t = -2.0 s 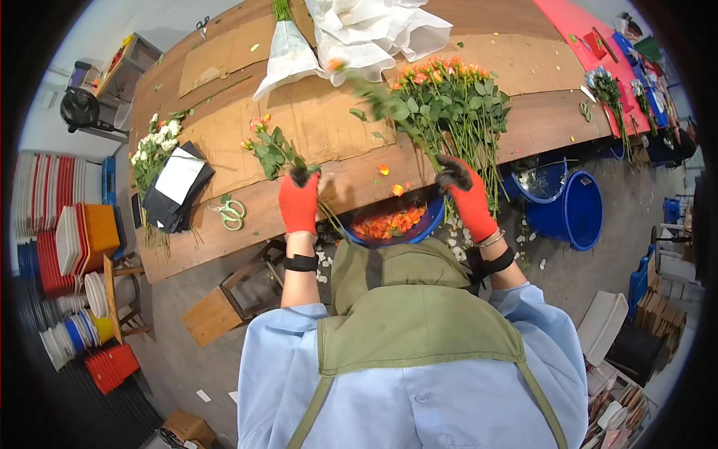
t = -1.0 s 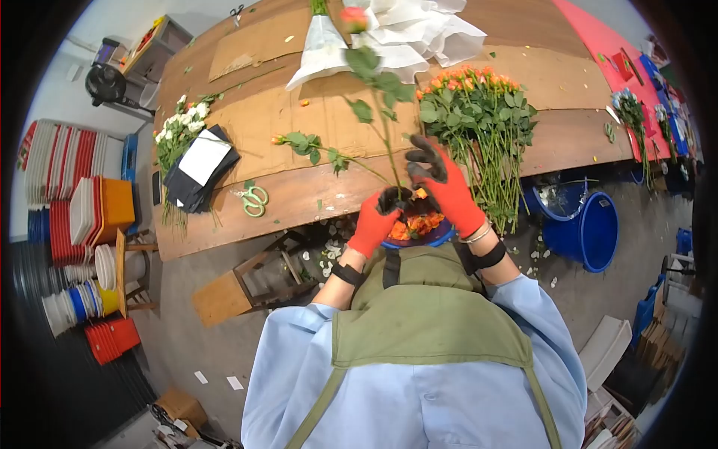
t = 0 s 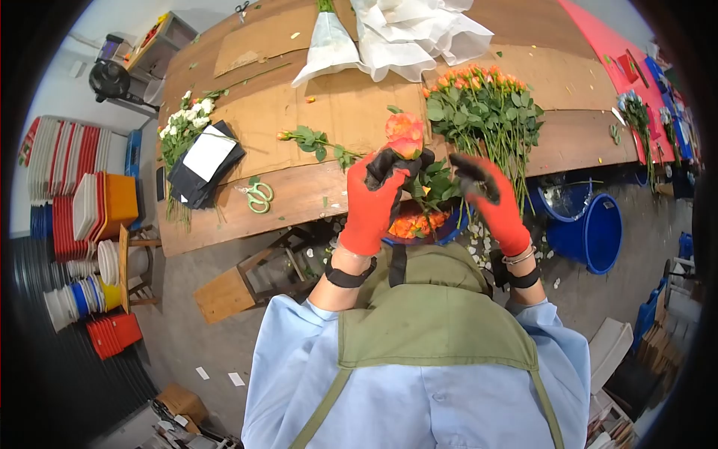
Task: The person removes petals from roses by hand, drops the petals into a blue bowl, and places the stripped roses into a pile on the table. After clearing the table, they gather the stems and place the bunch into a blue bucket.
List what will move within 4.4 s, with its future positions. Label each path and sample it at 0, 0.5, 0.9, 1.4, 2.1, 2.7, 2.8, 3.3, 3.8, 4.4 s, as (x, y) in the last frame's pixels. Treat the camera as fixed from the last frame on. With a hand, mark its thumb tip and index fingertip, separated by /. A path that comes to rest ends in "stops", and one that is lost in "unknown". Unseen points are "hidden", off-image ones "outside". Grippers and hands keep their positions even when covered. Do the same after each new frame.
orange rose with leafy stem: (415, 166) (442, 177) (441, 179) (440, 172) (430, 171) (425, 174) (422, 173) (428, 172) (431, 175) (316, 146)
left hand: (401, 173)/(396, 150) (428, 190)/(423, 163) (425, 183)/(405, 162) (430, 184)/(415, 158) (426, 178)/(405, 156) (426, 179)/(404, 159) (415, 177)/(398, 152) (430, 180)/(405, 158) (432, 181)/(409, 158) (256, 128)/(262, 111)
right hand: (464, 199)/(459, 163) (462, 175)/(470, 149) (486, 158)/(475, 146) (456, 179)/(468, 142) (448, 179)/(460, 138) (476, 156)/(470, 139) (463, 164)/(470, 132) (455, 171)/(458, 146) (443, 177)/(458, 152) (410, 222)/(404, 173)

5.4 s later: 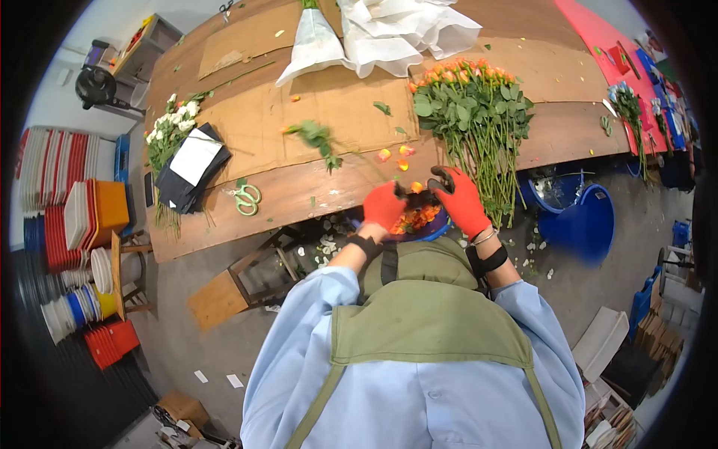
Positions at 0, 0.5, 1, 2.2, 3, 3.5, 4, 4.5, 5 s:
orange rose with leafy stem: (331, 147) (388, 101) (374, 155) (415, 180) (408, 184) (408, 185) (414, 183) (417, 182) (396, 174)
left hand: (407, 198)/(396, 185) (389, 180)/(392, 175) (339, 138)/(347, 125) (399, 185)/(382, 155) (387, 188)/(379, 164) (390, 194)/(378, 160) (403, 187)/(394, 166) (408, 189)/(399, 166) (388, 179)/(374, 159)
right hand: (433, 189)/(437, 167) (437, 169)/(422, 150) (435, 213)/(422, 196) (468, 159)/(467, 123) (454, 152)/(437, 147) (433, 176)/(432, 140) (433, 176)/(439, 141) (439, 168)/(437, 138) (449, 167)/(451, 129)

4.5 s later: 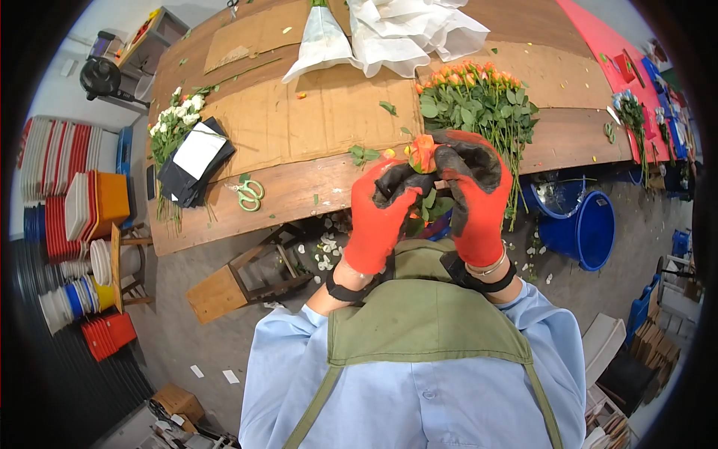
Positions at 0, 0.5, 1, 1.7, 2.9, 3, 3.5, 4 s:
orange rose with leafy stem: (424, 182) (403, 173) (408, 181) (303, 143) hidden hidden hidden hidden
bunch of orange roses: (480, 119) (480, 119) (480, 119) (480, 119) (480, 119) (480, 119) (508, 119) (600, 97)
left hand: (415, 188)/(406, 166) (395, 178)/(381, 158) (407, 189)/(390, 168) (256, 126)/(260, 106) (420, 219)/(421, 206) (422, 201)/(420, 191) (502, 165)/(505, 172) (601, 156)/(592, 155)
right hand: (447, 169)/(446, 139) (457, 168)/(460, 131) (411, 177)/(428, 150) (390, 214)/(395, 157) (528, 210)/(544, 205) (531, 211)/(548, 208) (495, 192)/(505, 177) (598, 168)/(607, 149)

